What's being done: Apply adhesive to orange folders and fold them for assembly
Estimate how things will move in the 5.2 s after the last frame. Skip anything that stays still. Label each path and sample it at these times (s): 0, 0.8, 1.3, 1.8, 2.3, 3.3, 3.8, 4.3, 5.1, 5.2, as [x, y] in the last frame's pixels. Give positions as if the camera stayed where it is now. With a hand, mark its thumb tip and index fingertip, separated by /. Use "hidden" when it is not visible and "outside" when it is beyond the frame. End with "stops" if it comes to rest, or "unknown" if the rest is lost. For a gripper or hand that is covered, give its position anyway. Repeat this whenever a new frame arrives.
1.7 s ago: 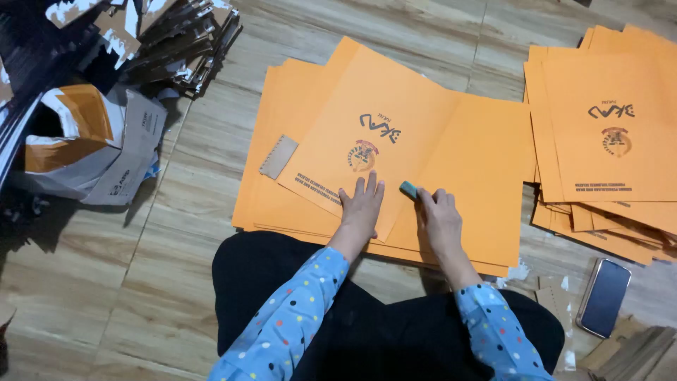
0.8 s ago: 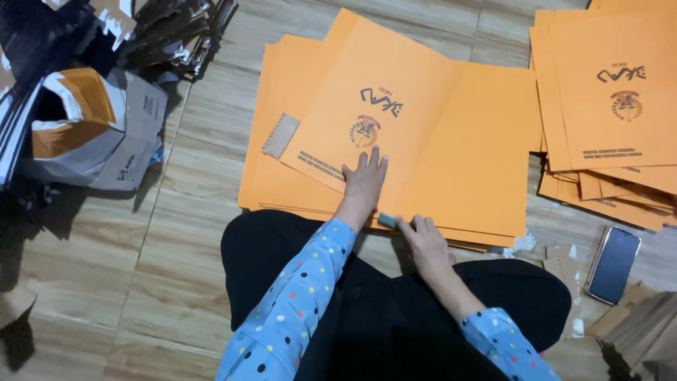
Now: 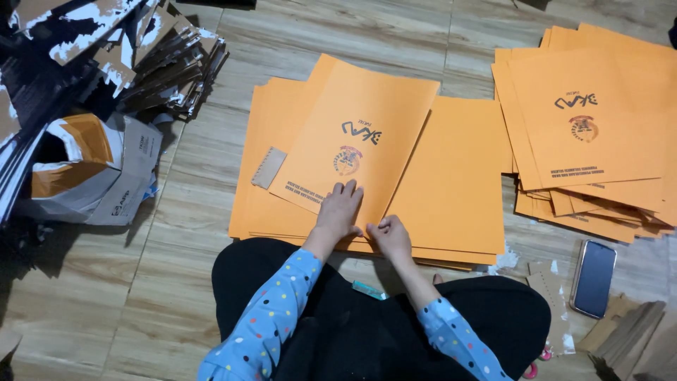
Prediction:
orange printed folder: [358, 143] [562, 116] stops
small perforated cardboard piece: [269, 167] [341, 195] [287, 195] [229, 198] [227, 194] [223, 187] stops
bunch of large orange sheets: [450, 175] [450, 175] [378, 165] [376, 166] [373, 166] [380, 161] [381, 162] [379, 167] [373, 158] [372, 159]
left hand: [359, 235]/[361, 191] [347, 213]/[343, 177] [294, 214]/[286, 178] [240, 205]/[214, 182] [263, 194]/[250, 180] [259, 177]/[258, 170] [264, 181]/[255, 170] [363, 213]/[354, 191] [430, 193]/[427, 181] [429, 193]/[426, 182]
right hand: [367, 227]/[381, 228] [676, 178]/outside [461, 223]/[502, 226] [476, 220]/[510, 229] [478, 215]/[498, 217] [475, 212]/[501, 214] [477, 212]/[501, 214] [487, 209]/[501, 202] [408, 217]/[441, 193] [409, 217]/[442, 194]

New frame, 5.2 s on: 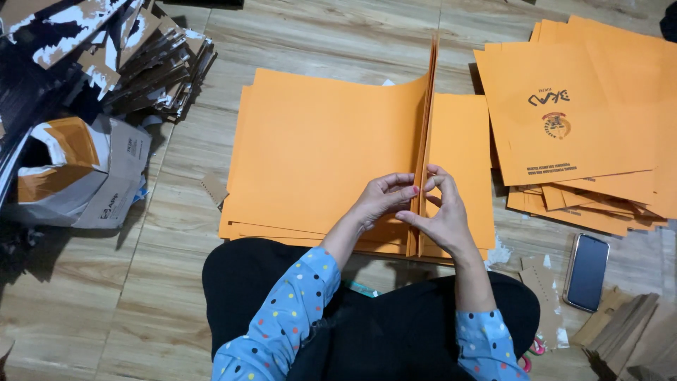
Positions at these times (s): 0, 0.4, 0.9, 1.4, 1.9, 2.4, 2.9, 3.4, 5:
bunch of large orange sheets: [354, 159] [360, 161] [385, 151] [417, 70] [412, 125] [399, 127] [437, 128] [378, 155] [376, 153]
left hand: [417, 191]/[415, 179] [394, 193]/[391, 191] [312, 173]/[287, 153] [214, 106]/[198, 90] [240, 148]/[226, 129] [257, 163]/[248, 149] [311, 182]/[309, 170] [321, 175]/[319, 184] [328, 187]/[323, 182]
right hand: [396, 215]/[428, 191] [478, 172]/[512, 165] [477, 171]/[480, 165] [627, 163]/[638, 141] [569, 180]/[585, 166] [519, 193]/[529, 183] [566, 167]/[586, 186] [340, 205]/[341, 199] [273, 325]/[259, 303]

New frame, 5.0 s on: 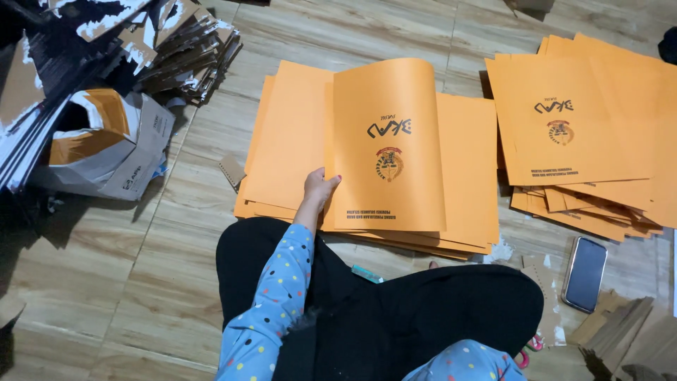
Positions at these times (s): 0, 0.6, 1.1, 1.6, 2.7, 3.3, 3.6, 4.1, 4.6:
bunch of large orange sheets: [388, 146] [386, 144] [388, 149] [390, 151] [410, 125] [425, 144] [431, 160] stops
left hand: [340, 177]/[335, 173] [339, 175]/[336, 172] [341, 177]/[335, 172] [340, 174]/[337, 171] [211, 151]/[202, 135] [209, 154]/[204, 140] [215, 158]/[201, 140] [363, 282]/[353, 276] [374, 278]/[353, 272]
right hand: [319, 247]/[302, 234] outside/[201, 359] [403, 205]/[431, 169] [388, 190]/[398, 162] [280, 108]/[284, 83] [283, 112]/[286, 89] [355, 149]/[363, 121] [491, 209]/[519, 204] [458, 213]/[481, 194]

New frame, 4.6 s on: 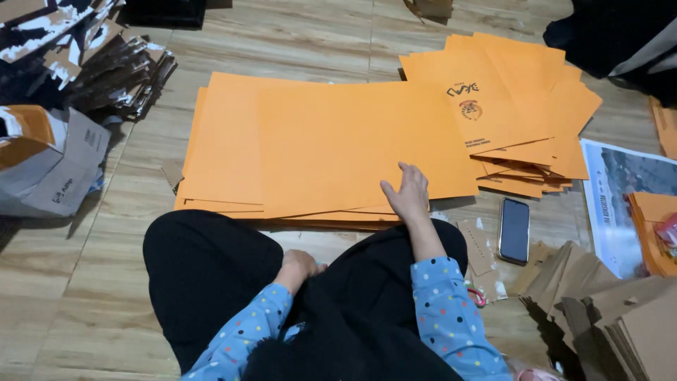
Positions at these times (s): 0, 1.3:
left hand: [326, 265]/[306, 265] [309, 267]/[303, 271]
right hand: [384, 183]/[403, 165] [357, 241]/[368, 245]

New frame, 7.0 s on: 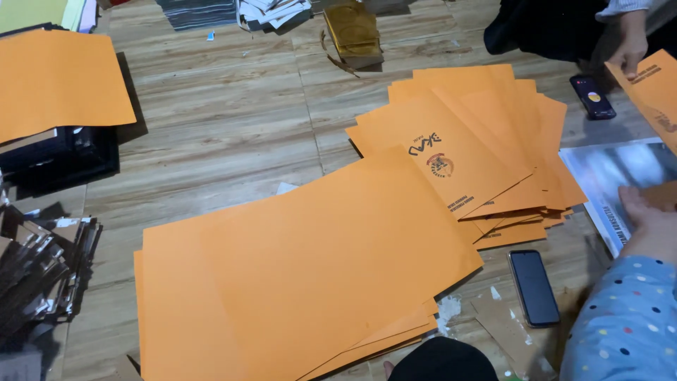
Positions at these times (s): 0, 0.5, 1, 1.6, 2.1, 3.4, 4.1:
orange printed folder with inner flap: [654, 93] [651, 140] [512, 190] [265, 336] [258, 343] outside [222, 371]
right hand: [626, 188]/[638, 191] outside [501, 263]/[495, 255] outside [349, 367]/[361, 352] outside [390, 326]/[393, 313]

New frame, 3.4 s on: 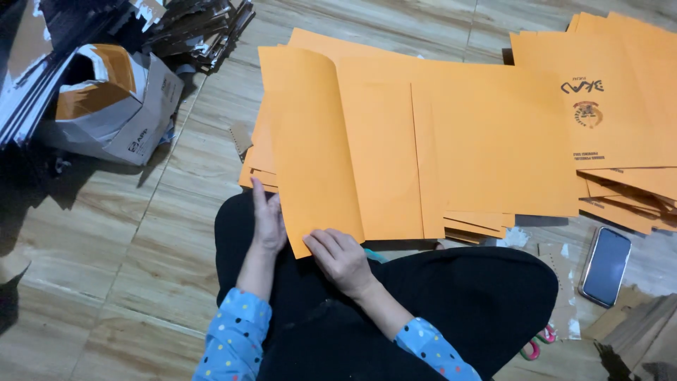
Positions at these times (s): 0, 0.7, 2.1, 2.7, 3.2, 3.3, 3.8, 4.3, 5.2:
orange printed folder with inner flap: [354, 159] [326, 158] [325, 159] [325, 161] [383, 158] [386, 164] [386, 167] [386, 167] [76, 83]
left hand: [265, 176]/[304, 173] [239, 185]/[230, 164] [242, 203]/[238, 186] [228, 201]/[231, 185] [362, 244]/[361, 222] [356, 245]/[356, 222] [349, 248]/[354, 225] [345, 235]/[336, 206] [76, 195]/[63, 180]
right hand: [312, 246]/[307, 238] [456, 217]/[461, 212] [438, 232]/[438, 218] [443, 233]/[445, 219] [439, 228]/[442, 220] [438, 228]/[440, 219] [434, 234]/[441, 222] [435, 234]/[439, 224] [426, 222]/[425, 207]

